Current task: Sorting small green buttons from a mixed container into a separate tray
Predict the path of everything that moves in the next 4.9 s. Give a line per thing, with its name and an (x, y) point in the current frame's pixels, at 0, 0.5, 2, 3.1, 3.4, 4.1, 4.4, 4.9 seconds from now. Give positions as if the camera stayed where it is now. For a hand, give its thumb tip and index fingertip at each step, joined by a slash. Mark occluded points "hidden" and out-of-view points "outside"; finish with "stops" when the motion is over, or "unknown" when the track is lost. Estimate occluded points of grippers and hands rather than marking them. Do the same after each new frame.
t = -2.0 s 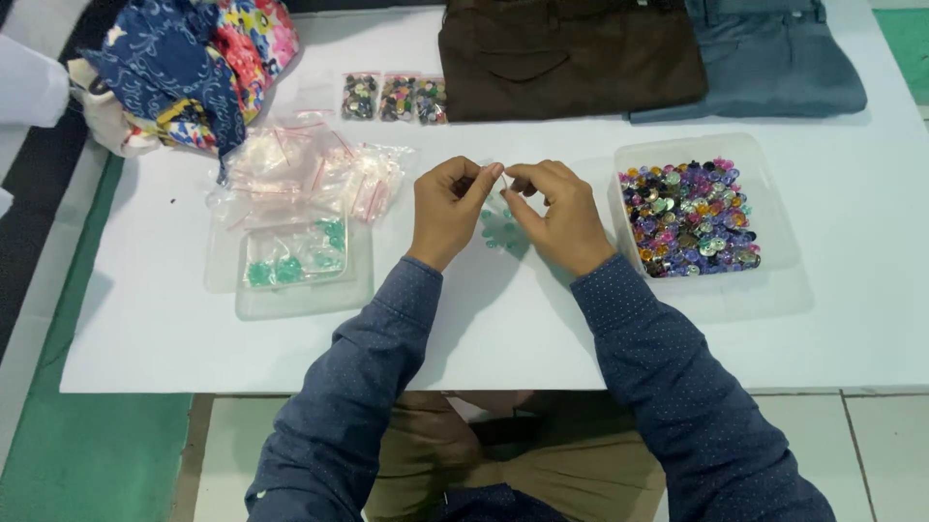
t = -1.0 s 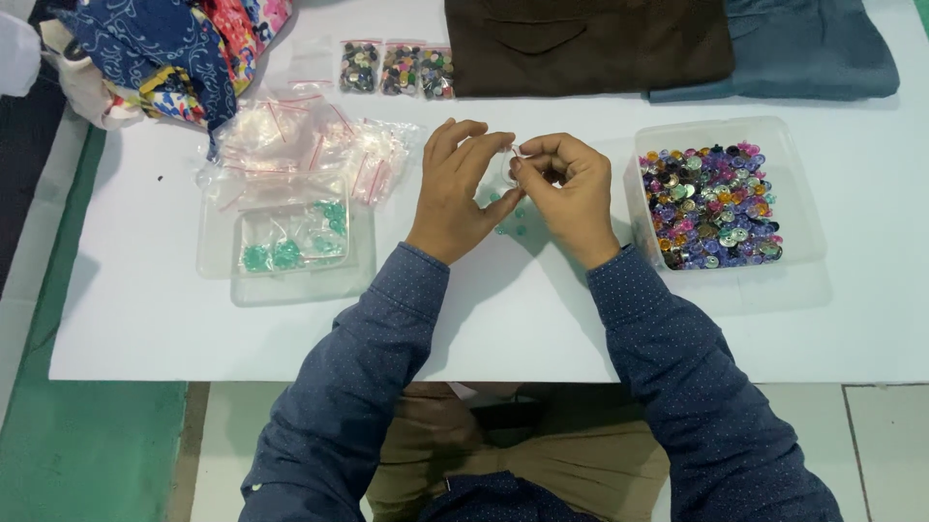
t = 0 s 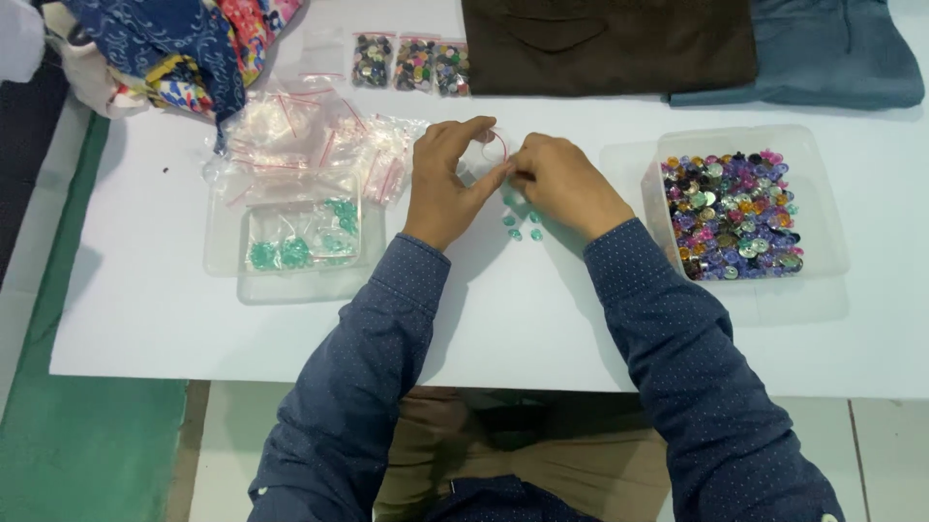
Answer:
small clear zip bag with red seal: (482, 155) (466, 149) (477, 156) (493, 163) (485, 159) (470, 155) (500, 167) (476, 150)
small green button: (536, 235) (536, 235) (536, 235) (536, 235) (536, 235) (533, 218) (543, 152) hidden
left hand: (510, 165)/(494, 119) (496, 153)/(467, 113) (512, 156)/(483, 123) (526, 175)/(504, 130) (527, 164)/(494, 128) (502, 152)/(473, 116) (532, 176)/(509, 132) (504, 147)/(470, 115)
right hand: (516, 180)/(507, 172) (506, 184)/(494, 174) (519, 194)/(527, 180) (512, 155)/(511, 131) (551, 136)/(545, 125) (535, 223)/(525, 208) (545, 157)/(540, 140) (540, 184)/(537, 172)

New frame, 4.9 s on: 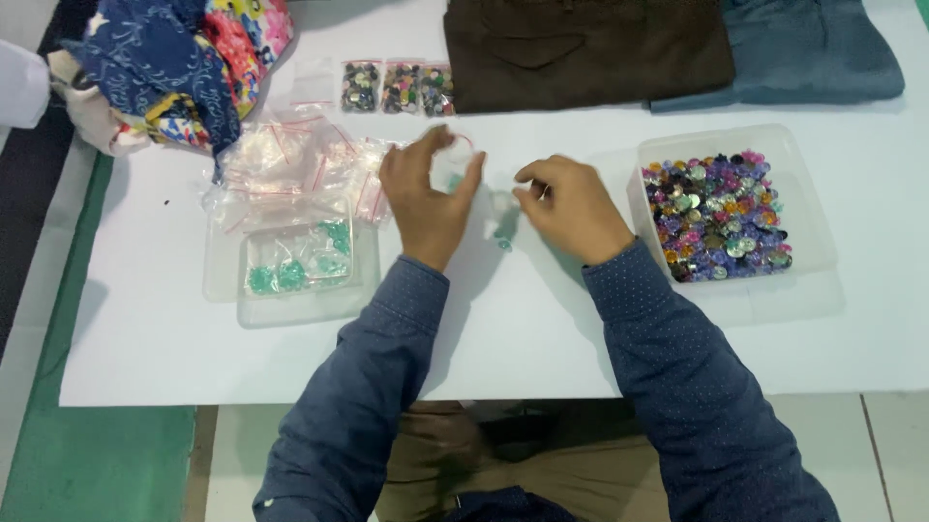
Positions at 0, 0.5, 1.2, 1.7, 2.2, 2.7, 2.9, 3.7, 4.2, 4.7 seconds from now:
small clear zip bag with red seal: (456, 164) (449, 167) (492, 186) (506, 199) (497, 192) (506, 189) (507, 195) (511, 188) (503, 188) (495, 199)
left hand: (483, 159)/(447, 130) (480, 164)/(447, 137) (520, 191)/(504, 148) (502, 183)/(501, 171) (472, 175)/(471, 178) (480, 187)/(483, 180) (479, 196)/(476, 195) (488, 190)/(483, 193) (489, 195)/(485, 196) (471, 199)/(467, 198)
right hand: (521, 193)/(518, 181) (506, 230)/(498, 219) (540, 180)/(510, 169) (521, 176)/(510, 170) (503, 199)/(505, 159) (515, 191)/(522, 163) (513, 186)/(522, 163) (512, 179)/(536, 151) (514, 187)/(515, 172) (498, 213)/(499, 187)

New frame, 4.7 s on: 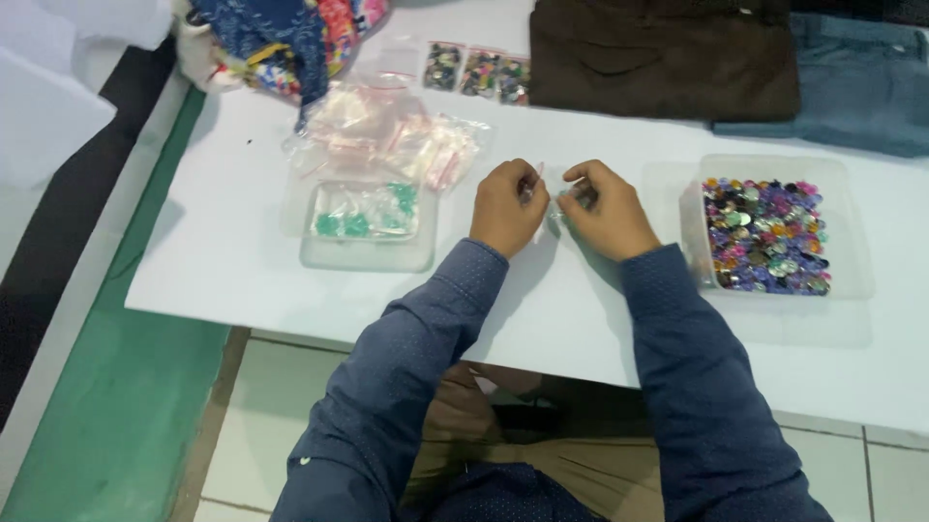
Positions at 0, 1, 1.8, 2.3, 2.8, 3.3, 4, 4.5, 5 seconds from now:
small clear zip bag with red seal: (557, 191) (355, 179) (357, 202) (390, 196) stops
left hand: (540, 185)/(535, 184) (348, 222)/(344, 217) (340, 226)/(345, 227) (395, 217)/(384, 204) (483, 245)/(460, 200) (452, 246)/(467, 202) (719, 262)/(740, 241) (730, 215)/(735, 204) (748, 277)/(753, 293)
right hand: (562, 203)/(567, 179) (349, 176)/(331, 147) (359, 190)/(347, 181) (392, 173)/(389, 167) (514, 220)/(508, 192) (468, 255)/(462, 234) (789, 283)/(787, 251) (783, 223)/(793, 198) (862, 280)/(822, 284)

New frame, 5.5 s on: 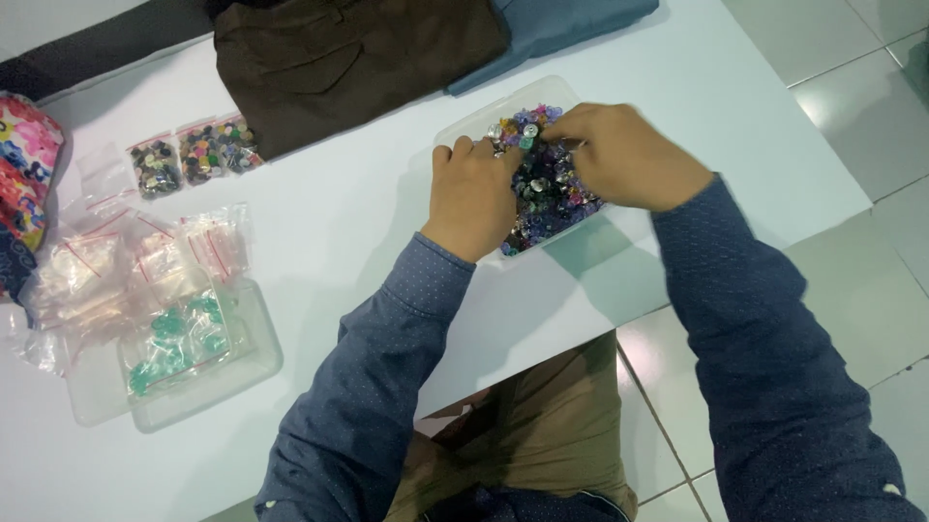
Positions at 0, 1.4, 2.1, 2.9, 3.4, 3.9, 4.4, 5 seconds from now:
left hand: (500, 187)/(513, 160) (492, 183)/(505, 165) (486, 176)/(524, 149) (495, 161)/(510, 143) (493, 177)/(507, 166) (528, 141)/(530, 121) (487, 148)/(494, 124) (487, 182)/(501, 175)
right hand: (580, 143)/(542, 139) (566, 175)/(555, 162) (558, 147)/(533, 134) (541, 190)/(532, 169) (543, 183)/(531, 168) (530, 157)/(518, 132) (534, 191)/(517, 188) (559, 162)/(526, 145)

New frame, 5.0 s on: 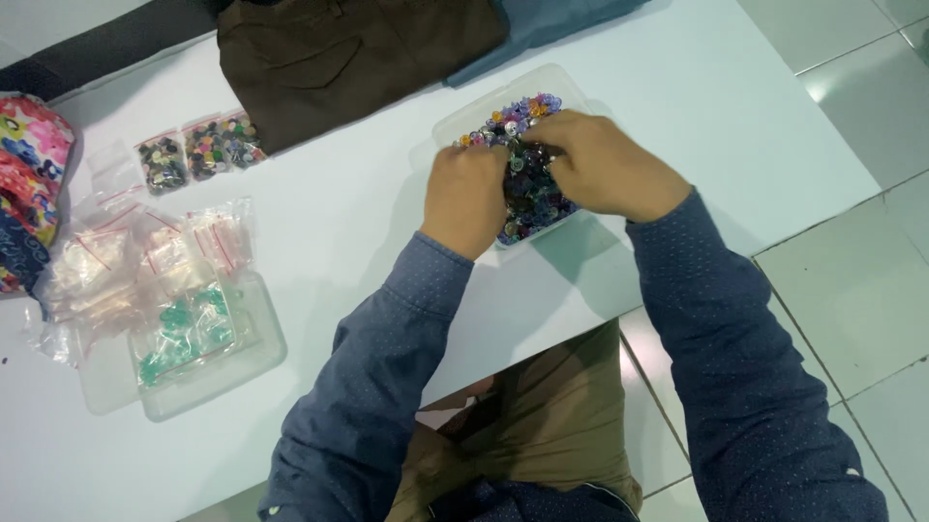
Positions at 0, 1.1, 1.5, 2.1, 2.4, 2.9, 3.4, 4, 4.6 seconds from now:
left hand: (486, 177)/(500, 169) (484, 140)/(493, 111) (493, 142)/(503, 120) (504, 137)/(515, 114) (508, 158)/(520, 139) (521, 159)/(535, 153) (517, 167)/(535, 147) (509, 178)/(522, 178) (505, 163)/(517, 163)
right hand: (555, 156)/(523, 139) (536, 154)/(519, 126) (579, 143)/(522, 129) (552, 151)/(510, 137) (579, 158)/(554, 149) (605, 159)/(586, 138) (582, 150)/(570, 139) (572, 156)/(563, 150) (559, 152)/(552, 144)

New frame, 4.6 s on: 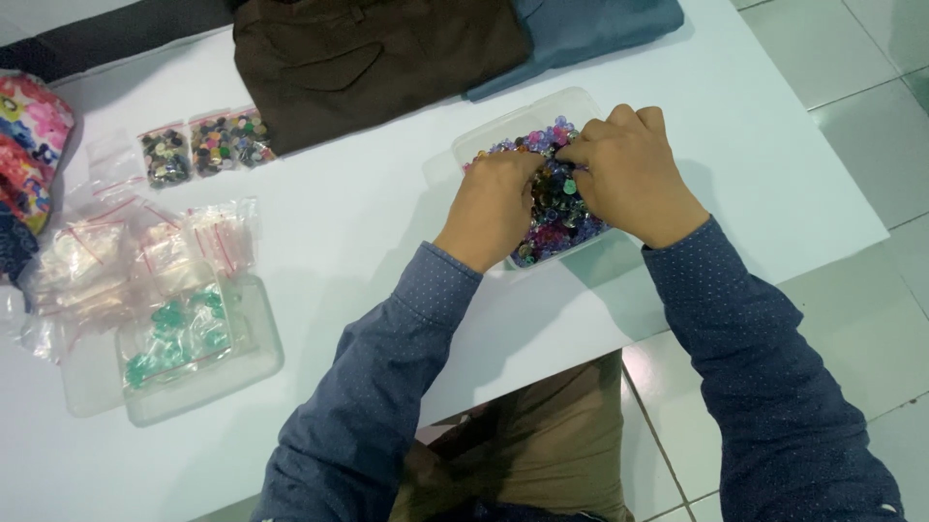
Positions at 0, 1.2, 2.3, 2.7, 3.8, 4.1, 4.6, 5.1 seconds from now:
small green button: hidden (491, 192) (362, 220) (359, 223) (375, 221) stops
left hand: (524, 180)/(536, 181) (455, 199)/(458, 167) (345, 235)/(331, 203) (348, 234)/(329, 202) (516, 191)/(539, 184) (489, 193)/(507, 192) (517, 228)/(531, 205) (519, 206)/(548, 182)
right hand: (579, 173)/(572, 165) (484, 200)/(487, 185) (365, 223)/(363, 214) (365, 226)/(362, 212) (589, 218)/(556, 219) (556, 201)/(532, 198) (597, 172)/(571, 156) (601, 222)/(542, 205)

